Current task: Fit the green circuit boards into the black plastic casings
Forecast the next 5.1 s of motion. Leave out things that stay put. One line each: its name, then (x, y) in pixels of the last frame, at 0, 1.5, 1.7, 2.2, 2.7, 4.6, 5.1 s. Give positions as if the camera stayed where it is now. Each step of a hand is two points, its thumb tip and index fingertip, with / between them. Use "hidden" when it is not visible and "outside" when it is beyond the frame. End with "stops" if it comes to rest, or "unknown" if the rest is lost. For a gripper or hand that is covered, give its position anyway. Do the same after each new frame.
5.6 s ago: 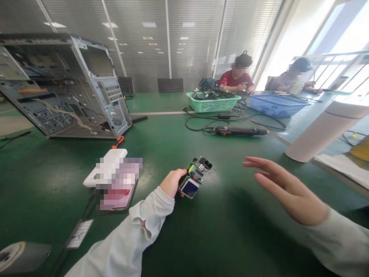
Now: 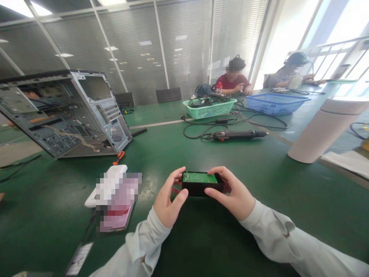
green circuit board with display: (199, 178) (203, 185) (203, 185) (197, 202) (177, 179) (176, 177) (180, 184)
black plastic casing: (202, 185) (209, 193) (210, 195) (214, 210) (217, 182) hidden outside
left hand: (186, 189)/(186, 171) (194, 194)/(186, 192) (193, 192)/(187, 193) (195, 193)/(199, 193) (172, 173)/(187, 181) (170, 174)/(186, 178) (173, 176)/(189, 186)
right hand: (207, 187)/(210, 176) (210, 193)/(210, 179) (209, 190)/(209, 182) (206, 197)/(204, 190) (218, 167)/(214, 177) unknown

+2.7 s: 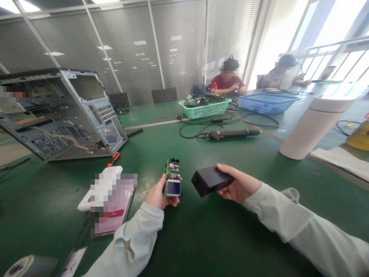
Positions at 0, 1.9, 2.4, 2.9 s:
green circuit board with display: (172, 178) (172, 177) (176, 184) (189, 200)
black plastic casing: (212, 180) hidden outside outside
left hand: (168, 173)/(183, 180) (166, 174)/(182, 177) (169, 176)/(185, 186) (178, 182)/(186, 190)

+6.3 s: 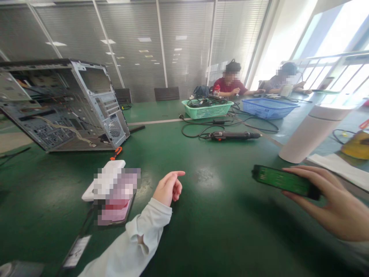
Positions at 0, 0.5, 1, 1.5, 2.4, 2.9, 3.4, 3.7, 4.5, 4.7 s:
green circuit board with display: hidden (196, 186) hidden hidden (202, 180) hidden hidden hidden (195, 198) (188, 188)
black plastic casing: hidden (199, 184) (206, 192) (206, 190) (208, 187) (207, 191) (208, 191) (209, 199) (214, 200) (214, 185)
left hand: (178, 173)/(184, 174) (172, 169)/(181, 171) (183, 176)/(193, 176) (183, 174)/(193, 182) (199, 191)/(198, 179) (196, 184)/(209, 207) (200, 181)/(202, 193) (201, 182)/(209, 195) (191, 183)/(196, 190) (180, 177)/(192, 190)

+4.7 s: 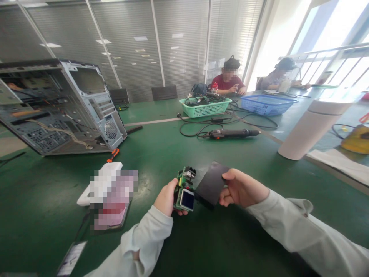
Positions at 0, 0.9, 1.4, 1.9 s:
green circuit board with display: (186, 189) (170, 179) (173, 178) (180, 185)
black plastic casing: (212, 185) (213, 176) hidden hidden
left hand: (178, 178)/(189, 191) (168, 174)/(182, 174) (168, 175)/(183, 173) (177, 175)/(190, 183)
right hand: (219, 176)/(210, 181) (221, 185)/(219, 179) unknown

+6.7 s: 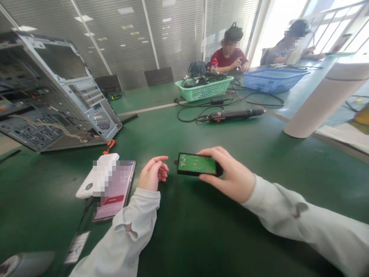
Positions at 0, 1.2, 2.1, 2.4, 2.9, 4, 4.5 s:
green circuit board with display: (197, 164) hidden (199, 171) (202, 168) (195, 185) (179, 168) (179, 168)
black plastic casing: (199, 165) (201, 179) (201, 173) (207, 175) (210, 192) (285, 162) hidden
left hand: (164, 163)/(168, 159) (180, 168)/(182, 181) (192, 183)/(184, 169) (193, 178)/(188, 175) (188, 174)/(189, 172) (172, 161)/(182, 176) (172, 162)/(182, 175)
right hand: (206, 174)/(203, 157) (212, 158)/(208, 184) (206, 181)/(206, 162) (208, 174)/(208, 164) (204, 180)/(202, 175) (282, 167)/(274, 172) unknown

